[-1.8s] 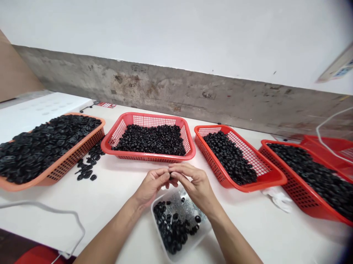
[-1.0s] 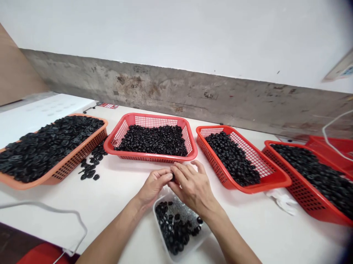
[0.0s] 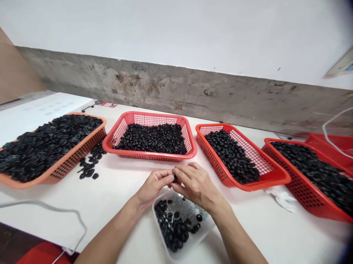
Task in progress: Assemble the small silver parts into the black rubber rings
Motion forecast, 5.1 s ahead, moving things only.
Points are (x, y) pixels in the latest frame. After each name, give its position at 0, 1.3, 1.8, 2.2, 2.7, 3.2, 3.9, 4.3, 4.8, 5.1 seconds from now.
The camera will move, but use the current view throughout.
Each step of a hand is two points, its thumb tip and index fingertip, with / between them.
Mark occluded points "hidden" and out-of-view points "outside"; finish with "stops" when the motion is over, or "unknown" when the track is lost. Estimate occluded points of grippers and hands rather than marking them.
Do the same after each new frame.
right hand: (173, 178)/(173, 176) (173, 182)/(169, 174) (170, 182)/(167, 172) (170, 179)/(168, 170) (173, 176)/(169, 168) (170, 178)/(168, 166) (171, 177)/(169, 171) (170, 177)/(172, 178) (239, 150)/(236, 145) (199, 184)/(196, 189)

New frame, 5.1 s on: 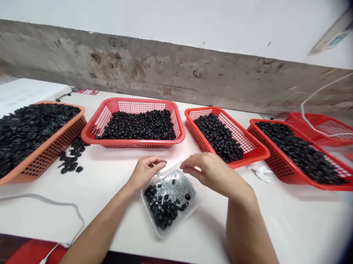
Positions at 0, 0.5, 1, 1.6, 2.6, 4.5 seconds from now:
black rubber ring: hidden hidden hidden hidden (162, 159) (155, 162)
left hand: (166, 164)/(167, 164) (167, 166)/(168, 166) (167, 166)/(169, 166) (166, 166)/(168, 166) (163, 160)/(164, 158) (155, 162)/(156, 162)
right hand: (185, 166)/(182, 172) (170, 194)/(169, 199) (174, 189)/(169, 194) (167, 194)/(167, 203) (168, 158)/(165, 160) unknown

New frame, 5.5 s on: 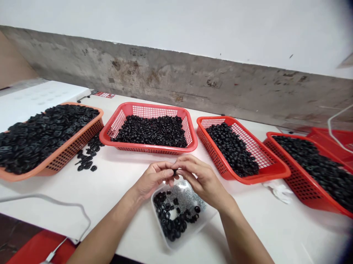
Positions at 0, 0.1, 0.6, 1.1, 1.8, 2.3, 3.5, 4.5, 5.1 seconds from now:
left hand: (174, 172)/(178, 170) (175, 172)/(177, 170) (177, 180)/(180, 179) (175, 179)/(176, 177) (174, 170)/(178, 171) (176, 172)/(179, 167) (172, 173)/(175, 173) (172, 173)/(175, 173) (176, 178)/(181, 173)
right hand: (181, 170)/(170, 167) (180, 171)/(169, 165) (182, 174)/(170, 174) (185, 168)/(181, 169) (180, 171)/(171, 167) (182, 169)/(172, 166) (171, 171)/(169, 162) (170, 172)/(168, 164) (174, 178)/(171, 168)

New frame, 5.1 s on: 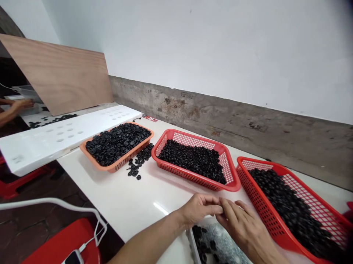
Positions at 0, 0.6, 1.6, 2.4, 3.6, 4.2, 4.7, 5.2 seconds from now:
left hand: (228, 212)/(229, 210) (222, 203)/(222, 205) (223, 200)/(228, 211) (226, 209)/(230, 209) (221, 201)/(223, 206) (222, 201)/(222, 210) (225, 204)/(224, 213) (220, 197)/(220, 199)
right hand: (221, 212)/(217, 201) (217, 203)/(215, 193) (221, 206)/(220, 197) (217, 208)/(215, 197) (217, 205)/(215, 192) (219, 203)/(217, 195) (219, 205)/(216, 207) (304, 209)/(309, 202)

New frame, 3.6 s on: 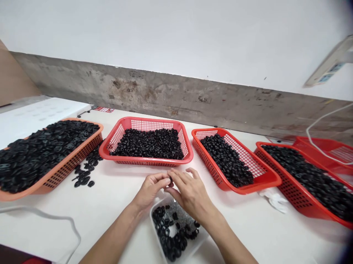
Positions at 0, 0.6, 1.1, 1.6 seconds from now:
right hand: (169, 184)/(167, 173) (171, 182)/(169, 175) (172, 183)/(171, 185) (228, 162)/(232, 155)

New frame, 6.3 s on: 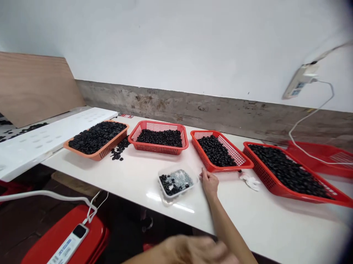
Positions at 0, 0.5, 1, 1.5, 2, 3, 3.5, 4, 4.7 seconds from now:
left hand: outside/(208, 251) (149, 177)/(145, 170) (147, 176)/(145, 172) (148, 176)/(146, 173) (149, 177)/(146, 174) (152, 179)/(151, 175) (168, 204)/(158, 171) (157, 193)/(157, 170) (160, 181)/(162, 169)
right hand: (204, 168)/(201, 176) (205, 167)/(200, 176) (202, 167)/(198, 176) (202, 168)/(197, 177) (203, 169)/(198, 178) (199, 170)/(198, 180) (197, 174)/(204, 188) (180, 173)/(178, 175) (171, 170)/(174, 179)

